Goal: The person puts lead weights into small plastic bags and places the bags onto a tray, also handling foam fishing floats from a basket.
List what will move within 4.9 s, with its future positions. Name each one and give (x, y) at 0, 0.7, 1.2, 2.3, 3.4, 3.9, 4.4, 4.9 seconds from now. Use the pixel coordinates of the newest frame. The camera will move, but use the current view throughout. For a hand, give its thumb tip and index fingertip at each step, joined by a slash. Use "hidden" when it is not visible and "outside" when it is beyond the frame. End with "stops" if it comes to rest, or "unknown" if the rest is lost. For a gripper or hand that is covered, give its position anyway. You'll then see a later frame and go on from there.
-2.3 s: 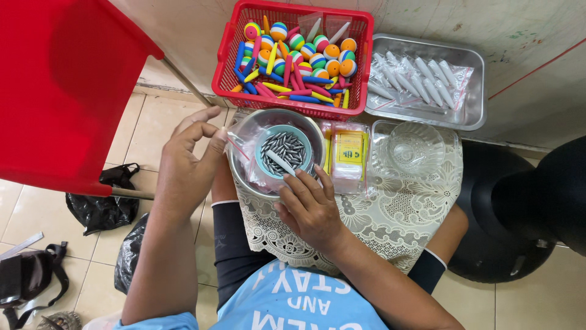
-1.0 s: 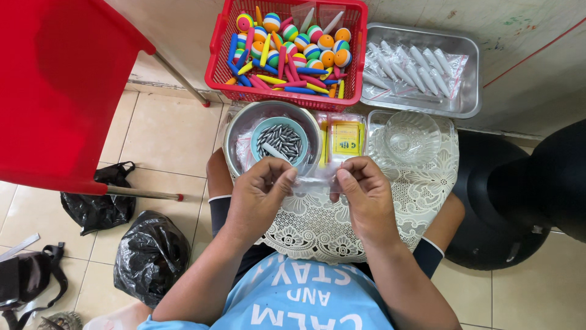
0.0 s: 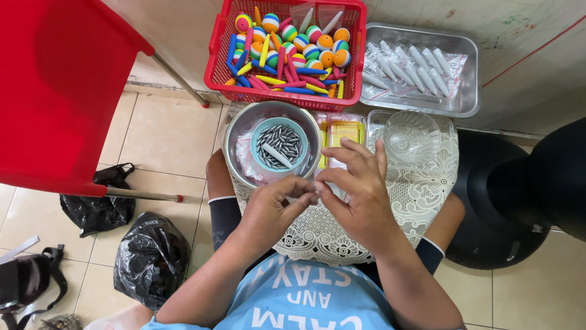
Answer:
small clear zip bag: (320, 191) (320, 179) (321, 181) (316, 188) (335, 205) (333, 192) (323, 207) (331, 190)
left hand: (316, 195)/(318, 190) (307, 187)/(304, 184) (305, 182)/(309, 180) (292, 183)/(297, 170) (340, 221)/(345, 182) (333, 204)/(335, 176) (339, 217)/(342, 187) (313, 188)/(314, 188)
right hand: (316, 182)/(317, 181) (344, 169)/(344, 165) (345, 175)/(346, 173) (345, 177)/(340, 179) (332, 208)/(354, 214) (335, 198)/(343, 195) (326, 214)/(326, 211) (352, 201)/(348, 199)

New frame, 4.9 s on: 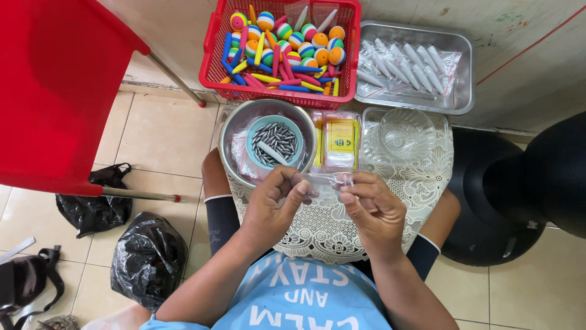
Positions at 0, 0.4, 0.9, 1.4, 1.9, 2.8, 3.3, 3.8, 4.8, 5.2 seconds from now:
small clear zip bag: (325, 185) (320, 182) (308, 199) (291, 193) (213, 178) (270, 176) (294, 189) (307, 187) (322, 174) (321, 175)
white foam float: (272, 153) (272, 153) (272, 153) (272, 153) (268, 153) (323, 165) (316, 182) (309, 187) (326, 176) (318, 176)
left hand: (307, 183)/(308, 183) (285, 171)/(292, 172) (310, 201)/(315, 181) (303, 198)/(295, 175) (235, 182)/(219, 152) (293, 183)/(274, 150) (319, 193)/(306, 161) (322, 193)/(312, 164) (321, 183)/(316, 168) (321, 181)/(316, 170)
right hand: (346, 195)/(341, 193) (351, 190)/(349, 188) (306, 214)/(301, 205) (307, 210)/(302, 195) (256, 190)/(269, 165) (332, 179)/(337, 171) (337, 192)/(338, 184) (315, 197)/(325, 181) (338, 184)/(351, 179) (338, 184)/(342, 183)

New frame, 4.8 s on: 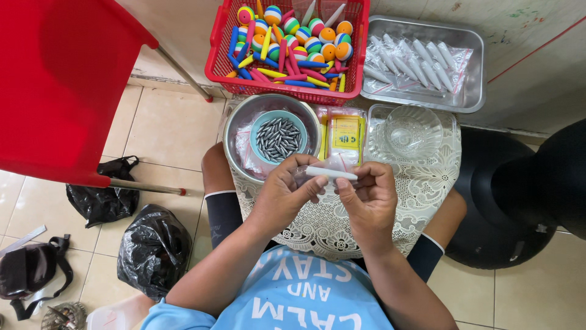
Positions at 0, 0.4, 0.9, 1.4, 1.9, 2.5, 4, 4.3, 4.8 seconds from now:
small clear zip bag: (326, 171) (325, 172) (320, 173) (318, 172) (319, 175) (317, 186) (312, 190) stops
white foam float: (330, 173) (321, 173) (312, 170) (309, 172) (310, 173) (308, 186) hidden hidden hidden
left hand: (324, 179)/(320, 164) (325, 177)/(320, 167) (325, 177)/(320, 168) (329, 179)/(328, 173) (313, 167)/(317, 163) (328, 193)/(330, 182) (332, 197)/(327, 191) (331, 195)/(327, 189) (327, 191)/(322, 189)
right hand: (341, 181)/(355, 177) (341, 181)/(346, 181) (342, 181)/(336, 186) (336, 183)/(340, 179) (332, 183)/(336, 182) (332, 192)/(334, 193) (332, 198)/(329, 200) (331, 193)/(329, 193) (326, 196)/(324, 194)

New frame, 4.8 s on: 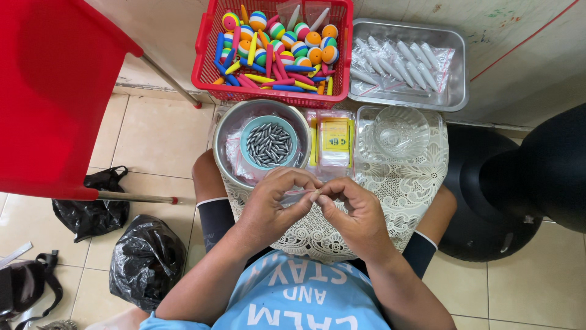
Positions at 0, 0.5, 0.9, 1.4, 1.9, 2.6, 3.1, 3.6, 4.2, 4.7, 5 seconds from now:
small clear zip bag: (302, 195) (303, 197) (305, 196) (306, 198) (312, 198) (316, 205) (316, 197) (303, 202) (318, 195) (326, 200) (327, 200)
white foam float: hidden hidden hidden (309, 202) (313, 206) (316, 208) (311, 199) (299, 202) (312, 195) (323, 199) (325, 199)
left hand: (320, 194)/(315, 193) (323, 197)/(320, 197) (320, 198)/(317, 196) (311, 191)/(306, 191) (288, 182)/(286, 184) (318, 199)/(317, 189) (310, 204)/(308, 188) (298, 208)/(300, 196) (308, 199)/(311, 185) (328, 207)/(328, 191) (326, 207)/(328, 192)
right hand: (319, 199)/(316, 198) (322, 198)/(321, 198) (323, 199)/(322, 201) (329, 197)/(327, 200) (341, 196)/(340, 196) (331, 202)/(323, 196) (333, 202)/(331, 199) (319, 202)/(313, 199) (331, 200)/(328, 189) (330, 206)/(328, 199) (332, 204)/(328, 196)

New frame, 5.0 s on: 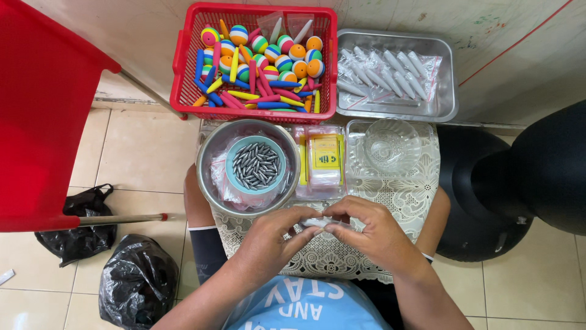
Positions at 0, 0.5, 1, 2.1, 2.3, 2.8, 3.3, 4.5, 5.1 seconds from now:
small clear zip bag: (320, 223) (323, 217) (407, 82) (355, 90) (365, 72) (362, 91) (352, 174) (353, 253) (354, 258)
white foam float: (318, 223) (319, 219) (403, 81) (351, 90) (362, 72) (358, 90) (348, 173) (342, 247) (345, 253)
bagged white foam float: (352, 89) (352, 89) (352, 89) (352, 89) (352, 89) (352, 89) (352, 89) (346, 91) (348, 76)
left hand: (319, 232)/(321, 214) (320, 229)/(318, 201) (338, 265)/(348, 241) (354, 282)/(371, 266) (356, 282)/(370, 268) (355, 285)/(371, 270) (338, 221)/(326, 185) (349, 250)/(350, 245) (351, 257)/(353, 251)
right hand: (325, 227)/(321, 218) (330, 223)/(328, 223) (412, 83)/(413, 87) (356, 87)/(360, 96) (369, 71)/(370, 79) (366, 92)/(365, 95) (357, 179)/(360, 184) (352, 100)/(353, 92) (358, 86)/(357, 81)

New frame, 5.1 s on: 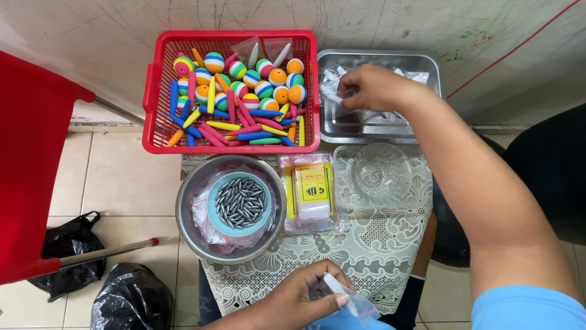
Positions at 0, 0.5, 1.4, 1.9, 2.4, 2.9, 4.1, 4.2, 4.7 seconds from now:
small clear zip bag: (350, 299) (353, 300) (351, 302) (354, 303) (358, 302) (356, 292) (339, 189) (344, 197) (366, 105)
white foam float: (341, 293) (343, 295) (341, 297) (345, 298) (350, 299) (353, 290) (330, 189) (334, 197) (366, 103)
bagged white foam float: (333, 95) (338, 112) (331, 111) (330, 117) (333, 118) (331, 119) (337, 113) stops
left hand: (347, 298)/(349, 290) (350, 301)/(351, 293) (348, 301)/(350, 293) (351, 303)/(352, 296) (356, 305)/(357, 296) (361, 301)/(363, 291) (338, 196)/(331, 184) (343, 205)/(335, 197) (368, 270)/(364, 236)
right hand: (345, 107)/(343, 101) (371, 119)/(378, 105) (338, 123)/(351, 122) (339, 128)/(348, 126) (347, 112)/(354, 108) (340, 132)/(347, 129) (339, 200)/(331, 186) (340, 208)/(339, 203) (379, 116)/(381, 113)

